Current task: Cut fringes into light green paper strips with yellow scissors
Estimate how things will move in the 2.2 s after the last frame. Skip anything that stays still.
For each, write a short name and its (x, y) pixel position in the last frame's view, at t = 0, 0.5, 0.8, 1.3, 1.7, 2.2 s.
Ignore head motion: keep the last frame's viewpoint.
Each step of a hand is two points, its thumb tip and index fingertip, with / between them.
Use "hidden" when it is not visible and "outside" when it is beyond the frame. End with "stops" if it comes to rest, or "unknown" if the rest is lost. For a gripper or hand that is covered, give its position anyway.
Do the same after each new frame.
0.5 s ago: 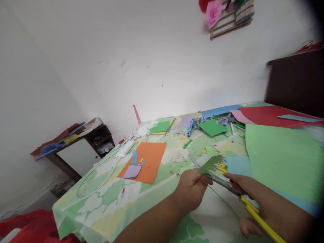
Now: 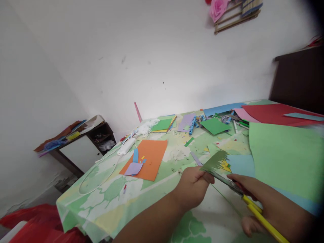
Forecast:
fringed light green paper piece: (215, 162) (218, 165) (218, 164) (222, 166) (214, 161) (207, 155)
left hand: (207, 181)/(208, 187) (219, 175)/(209, 190) (218, 177)/(211, 194) (210, 176)/(212, 182) (207, 180)/(211, 187) (202, 172)/(199, 181)

